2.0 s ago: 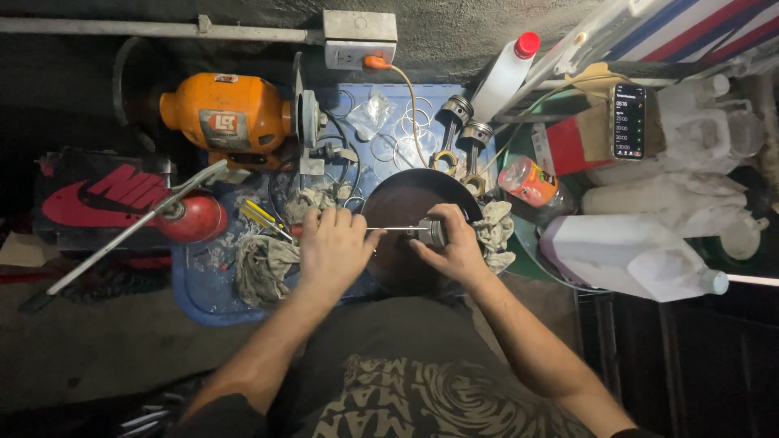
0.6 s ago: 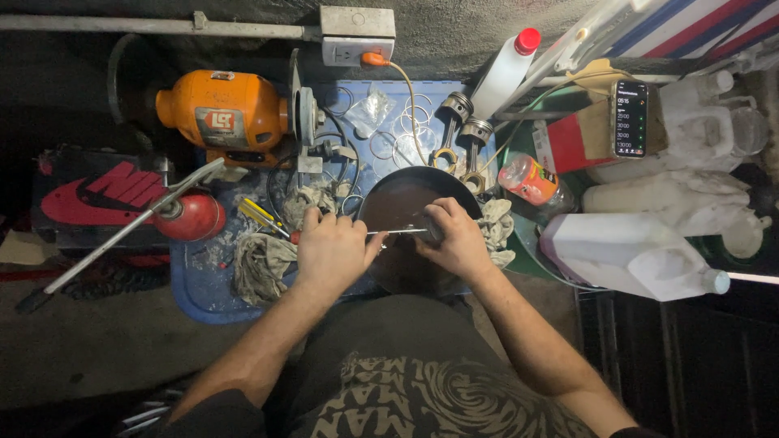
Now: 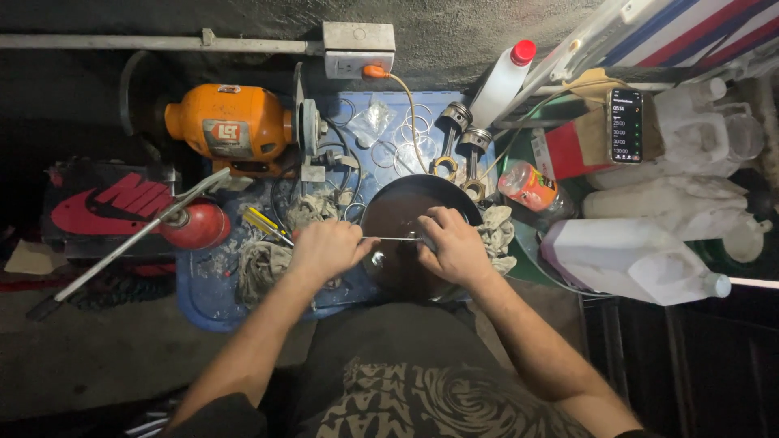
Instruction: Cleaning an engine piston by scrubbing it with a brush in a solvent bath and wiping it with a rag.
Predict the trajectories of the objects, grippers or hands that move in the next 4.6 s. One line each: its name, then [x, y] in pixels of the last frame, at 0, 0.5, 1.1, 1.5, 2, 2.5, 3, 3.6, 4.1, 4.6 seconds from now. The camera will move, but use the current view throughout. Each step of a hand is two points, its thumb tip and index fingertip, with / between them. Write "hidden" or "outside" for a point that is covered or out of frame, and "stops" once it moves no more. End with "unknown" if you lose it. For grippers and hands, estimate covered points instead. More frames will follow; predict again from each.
thin red-handled screwdriver: [359, 237] [365, 220] [359, 248] [358, 241] [360, 243] [360, 240] [357, 245] [357, 252] [358, 238] [356, 240]
left hand: [374, 242]/[349, 241] [385, 230]/[356, 219] [382, 251]/[351, 257] [377, 243]/[348, 248] [380, 247]/[349, 245] [380, 246]/[349, 245] [377, 247]/[347, 250] [379, 253]/[349, 261] [379, 244]/[348, 241] [378, 244]/[348, 248]

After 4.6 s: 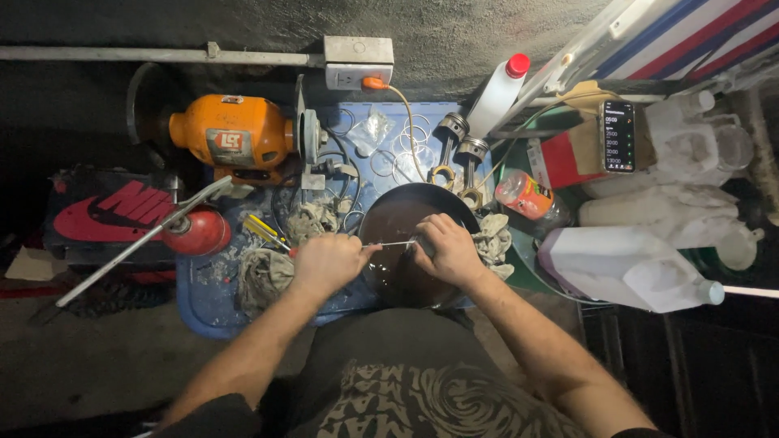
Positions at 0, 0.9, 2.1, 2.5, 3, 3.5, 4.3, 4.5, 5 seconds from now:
metal piston with connecting rod: [422, 245] [427, 237] [418, 244] [421, 239] [422, 238] [422, 239] [420, 240] [423, 241] [441, 242]
left hand: [376, 251]/[347, 254] [377, 251]/[347, 260] [374, 257]/[344, 261] [376, 252]/[349, 263] [376, 244]/[344, 253] [372, 237]/[345, 253] [368, 252]/[367, 254] [359, 249]/[357, 248] [404, 252]/[391, 240]
right hand: [414, 245]/[417, 233] [411, 242]/[429, 206] [411, 252]/[414, 230] [412, 240]/[417, 217] [417, 244]/[427, 211] [413, 241]/[421, 217] [412, 250]/[420, 218] [417, 252]/[423, 221] [446, 238]/[449, 212]

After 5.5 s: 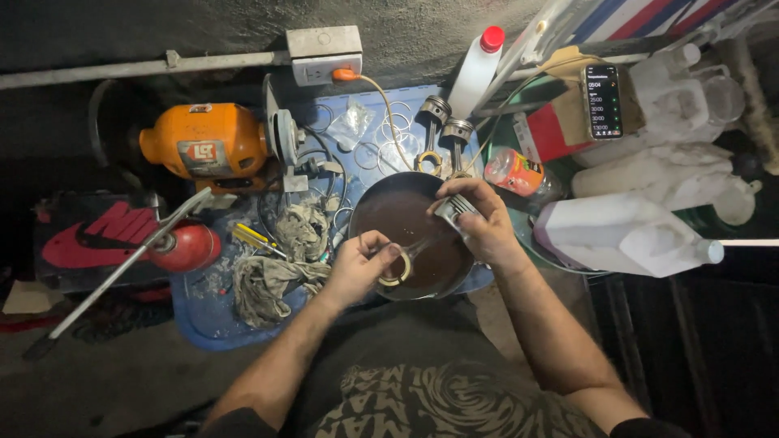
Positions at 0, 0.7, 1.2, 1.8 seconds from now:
right hand: [458, 219]/[448, 189] [484, 196]/[448, 199] [484, 241]/[450, 188] [478, 232]/[459, 204]

